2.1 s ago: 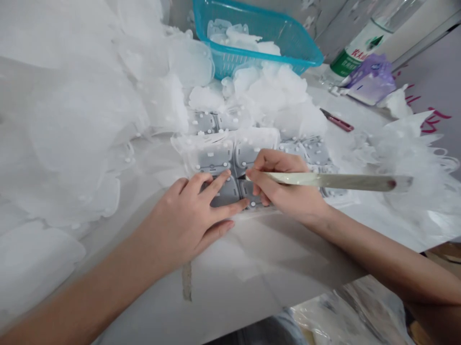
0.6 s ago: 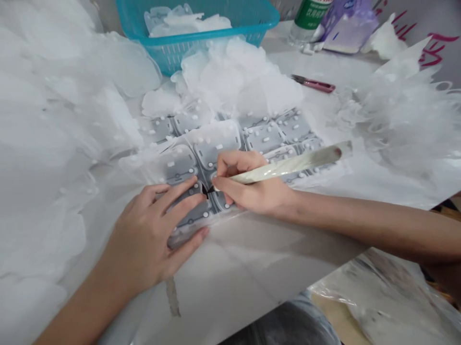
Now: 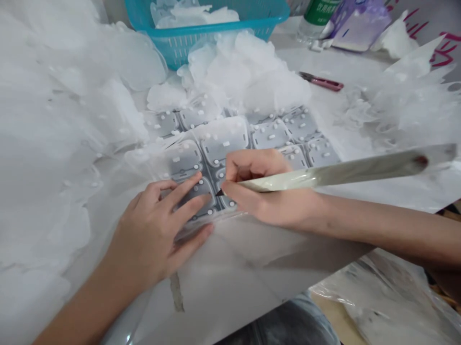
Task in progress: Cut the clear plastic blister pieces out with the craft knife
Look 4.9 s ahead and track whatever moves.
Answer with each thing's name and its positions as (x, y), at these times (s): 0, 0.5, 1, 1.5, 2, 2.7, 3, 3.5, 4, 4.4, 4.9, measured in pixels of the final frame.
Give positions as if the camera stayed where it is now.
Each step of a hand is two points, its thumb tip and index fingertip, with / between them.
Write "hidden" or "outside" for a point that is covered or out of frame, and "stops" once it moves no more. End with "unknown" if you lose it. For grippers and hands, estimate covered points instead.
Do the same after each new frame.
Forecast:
craft knife with long pale handle: (321, 176) (272, 159) (284, 151) (261, 161) (261, 193) (270, 271) (264, 221) (265, 243) (336, 183) (279, 141) (313, 188)
left hand: (206, 225)/(206, 203) (201, 216)/(204, 199) (193, 221)/(184, 173) (194, 210)/(185, 170) (204, 211)/(192, 172) (199, 214)/(192, 168) (208, 221)/(190, 169) (203, 217)/(190, 167) (200, 214)/(196, 172) (203, 224)/(208, 193) (212, 229)/(227, 199)
right hand: (230, 189)/(245, 194) (227, 204)/(235, 203) (212, 173)/(217, 170) (206, 170)/(214, 167) (196, 198)/(198, 207) (190, 225)/(179, 238) (195, 205)/(200, 216) (197, 221)/(191, 233) (219, 186)/(225, 194) (239, 152)/(249, 150) (240, 176)/(242, 178)

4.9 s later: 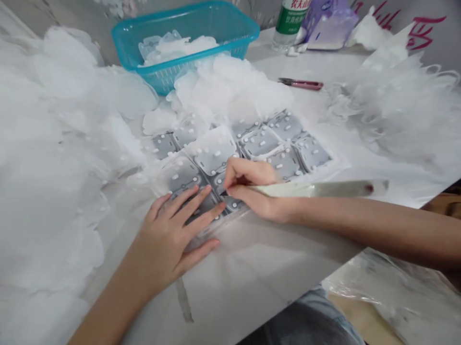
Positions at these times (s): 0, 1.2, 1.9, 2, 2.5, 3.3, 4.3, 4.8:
craft knife with long pale handle: (299, 190) (298, 217) (312, 179) (295, 171) (287, 174) (285, 173) (302, 155) (305, 152)
translucent plastic blister sheet: (236, 161) (235, 167) (229, 165) (227, 163) (227, 166) stops
left hand: (214, 239)/(225, 208) (213, 232)/(212, 197) (203, 224)/(206, 196) (198, 220)/(200, 192) (218, 251)/(227, 221) (222, 251)/(226, 220) (222, 244)/(231, 217) (223, 244)/(229, 218)
right hand: (232, 186)/(234, 188) (232, 210)/(233, 221) (235, 197)/(232, 190) (231, 198)/(227, 186) (238, 212)/(241, 211) (238, 212)/(242, 215) (255, 200)/(267, 204) (249, 201)/(263, 206)

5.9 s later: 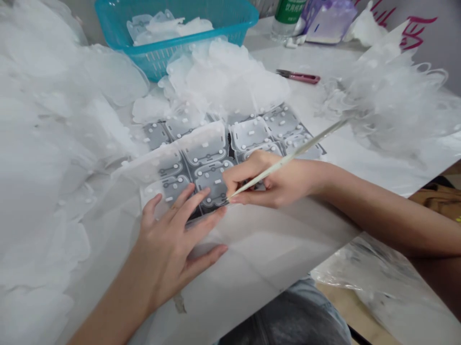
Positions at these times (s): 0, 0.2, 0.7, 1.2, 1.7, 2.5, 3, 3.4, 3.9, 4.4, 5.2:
craft knife with long pale handle: (285, 160) (285, 162) (289, 162) (289, 161) (293, 152) (297, 163) (302, 162) (297, 152) (282, 162) (305, 189) (306, 146)
right hand: (233, 201)/(249, 204) (234, 200)/(251, 203) (235, 199)/(251, 205) (236, 198)/(253, 203) (236, 201)/(255, 201) (235, 199)/(253, 204) (238, 199)/(257, 202) (239, 196)/(255, 201) (230, 202)/(248, 204) (238, 204)/(254, 215) (244, 194)/(264, 197)

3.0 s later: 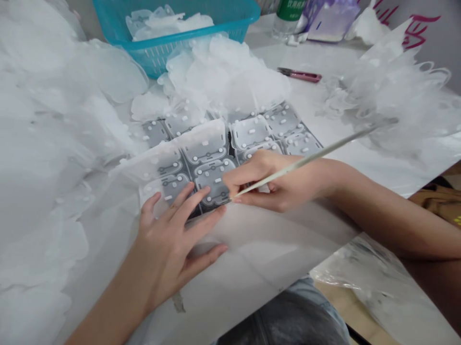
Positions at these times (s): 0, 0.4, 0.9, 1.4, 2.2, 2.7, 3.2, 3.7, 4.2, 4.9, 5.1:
craft knife with long pale handle: (304, 161) (299, 151) (283, 161) (306, 188) (308, 145) (314, 142) (297, 142) (297, 133) (289, 134) (302, 134) (294, 137)
left hand: (217, 238)/(223, 211) (220, 241)/(223, 211) (217, 238)/(221, 213) (217, 239)/(223, 211) (216, 237)/(221, 208) (225, 241)/(224, 205) (236, 237)/(229, 202) (234, 237)/(229, 207) (234, 238)/(230, 202) stops
right hand: (238, 198)/(257, 201) (239, 195)/(255, 201) (229, 201)/(248, 203) (238, 203)/(254, 215) (244, 193)/(264, 196) (250, 190)/(268, 193) (249, 189)/(266, 189) (248, 189)/(263, 190) (244, 190)/(257, 190) (251, 187)/(270, 186) (244, 191)/(260, 192)

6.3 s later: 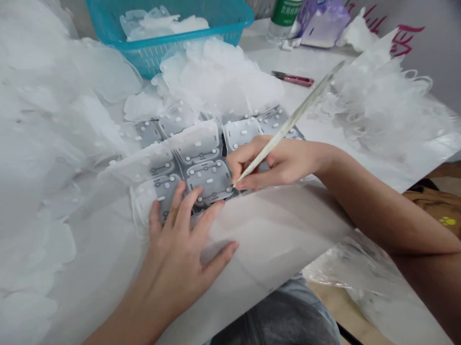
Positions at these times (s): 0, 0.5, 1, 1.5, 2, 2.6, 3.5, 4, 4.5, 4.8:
craft knife with long pale handle: (284, 130) (279, 141) (296, 142) (286, 145) (291, 134) (313, 118) (320, 89) (320, 124) (354, 163) (361, 139)
translucent plastic blister sheet: (215, 158) (215, 158) (215, 157) (215, 158) (215, 158) (214, 157) (213, 148) stops
left hand: (226, 238)/(218, 206) (227, 238)/(219, 207) (228, 238)/(220, 207) (227, 237)/(219, 209) (228, 238)/(218, 210) (203, 217)/(198, 194) (263, 211)/(270, 174) (268, 212)/(271, 176) stops
right hand: (240, 189)/(252, 187) (235, 194)/(250, 194) (244, 191)/(260, 191) (240, 192)/(255, 191) (242, 187)/(255, 188) (244, 132)/(258, 134) (277, 121)/(283, 121) (269, 167)/(285, 164) (273, 171)/(276, 182) (279, 166)/(292, 176)

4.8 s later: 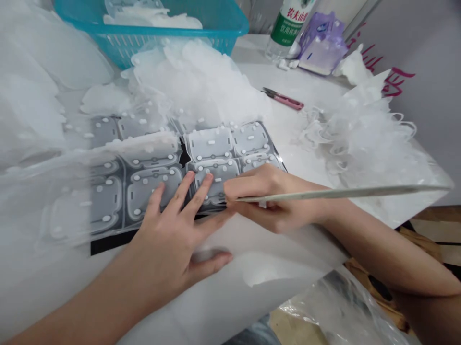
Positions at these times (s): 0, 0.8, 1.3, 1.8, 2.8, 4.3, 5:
craft knife with long pale handle: (328, 194) (305, 152) (295, 151) (305, 149) (311, 154) (309, 150) (315, 151)
right hand: (237, 203)/(248, 220) (249, 196)/(257, 201) (247, 199)/(254, 196) (250, 196)/(261, 196) stops

